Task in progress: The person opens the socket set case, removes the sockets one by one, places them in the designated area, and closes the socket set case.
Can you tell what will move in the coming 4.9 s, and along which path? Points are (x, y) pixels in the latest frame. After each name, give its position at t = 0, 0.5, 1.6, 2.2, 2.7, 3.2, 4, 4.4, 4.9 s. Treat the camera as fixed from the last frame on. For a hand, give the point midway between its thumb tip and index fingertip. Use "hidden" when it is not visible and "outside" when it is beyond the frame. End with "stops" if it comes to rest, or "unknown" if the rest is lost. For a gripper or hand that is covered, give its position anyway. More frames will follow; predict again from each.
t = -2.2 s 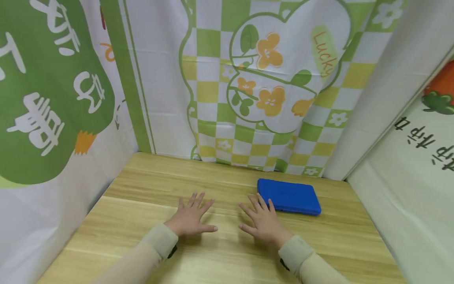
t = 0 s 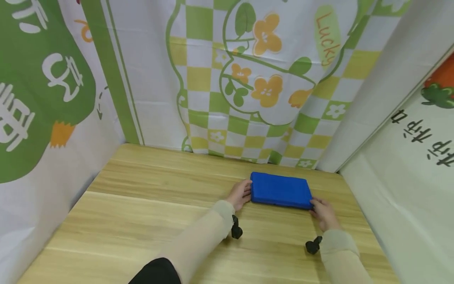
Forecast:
blue plastic socket set case: (281, 191) (266, 195) (240, 198) (233, 197) stops
left hand: (255, 182) (240, 188) (214, 195) (207, 193) (217, 191) (219, 194) unknown
right hand: (315, 197) (298, 201) (274, 207) (265, 205) (261, 218) (246, 215) (240, 213) (238, 212) (238, 216)

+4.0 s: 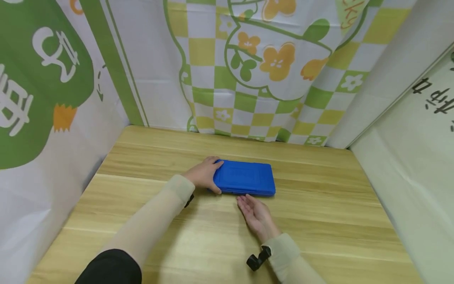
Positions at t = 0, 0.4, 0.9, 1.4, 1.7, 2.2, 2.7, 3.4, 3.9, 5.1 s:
right hand: (249, 194) (246, 193) (247, 197) (261, 198) (276, 185) (270, 185) (270, 186) (263, 186) (261, 188) (272, 154)

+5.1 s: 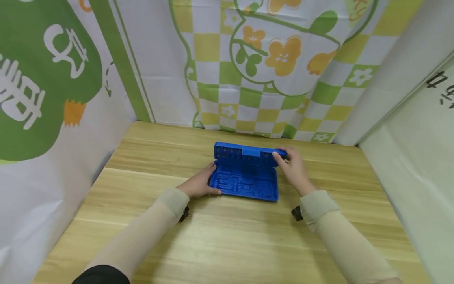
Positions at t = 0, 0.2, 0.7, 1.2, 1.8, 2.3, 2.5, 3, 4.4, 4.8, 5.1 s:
blue plastic socket set case: (246, 173) (246, 170) (245, 167) (244, 175) (239, 181) (239, 182) stops
small metal bit socket: hidden hidden (206, 162) (206, 162) (206, 162) (206, 162) (206, 162) (206, 162) (206, 162) (206, 162) (197, 174)
left hand: (222, 177) (222, 177) (224, 178) (219, 187) (217, 190) (218, 191) (217, 190) (215, 189) (215, 192) stops
right hand: (277, 151) (281, 144) (283, 139) (281, 147) (272, 155) (270, 157) (270, 157) (270, 158) (224, 165) (221, 167) (221, 168)

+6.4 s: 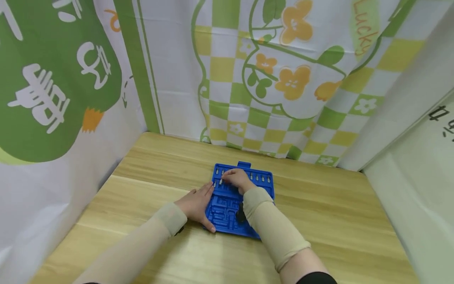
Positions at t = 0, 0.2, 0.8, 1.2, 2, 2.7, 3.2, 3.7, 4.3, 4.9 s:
small metal bit socket: (221, 181) (228, 177) (269, 178) (282, 185) hidden hidden (280, 187) stops
right hand: (226, 176) (234, 172) (272, 173) (284, 180) (284, 186) (263, 168) (230, 175) (218, 179) stops

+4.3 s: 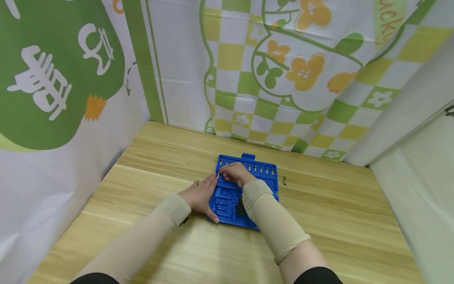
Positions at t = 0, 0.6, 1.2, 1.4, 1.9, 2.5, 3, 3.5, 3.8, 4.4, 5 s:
small metal bit socket: (219, 174) (219, 177) (220, 178) (220, 176) (235, 169) (269, 166) (290, 178) (290, 183) stops
right hand: (223, 169) (224, 172) (223, 174) (224, 172) (238, 164) (273, 162) (294, 174) (293, 179) stops

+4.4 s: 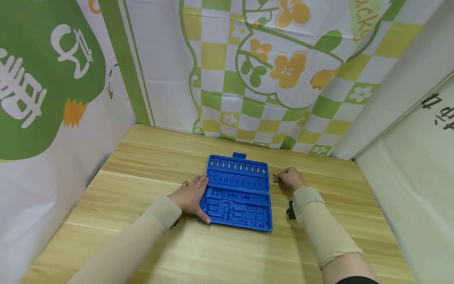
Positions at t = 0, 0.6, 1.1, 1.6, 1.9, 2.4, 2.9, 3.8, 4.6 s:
small metal bit socket: (264, 170) (264, 170) (264, 170) (264, 170) (263, 170) (264, 171) (264, 169) (284, 178) (281, 180)
right hand: (282, 178) (281, 177) (279, 169) (267, 170) (268, 168) (266, 166) (268, 164) (287, 174) (284, 176)

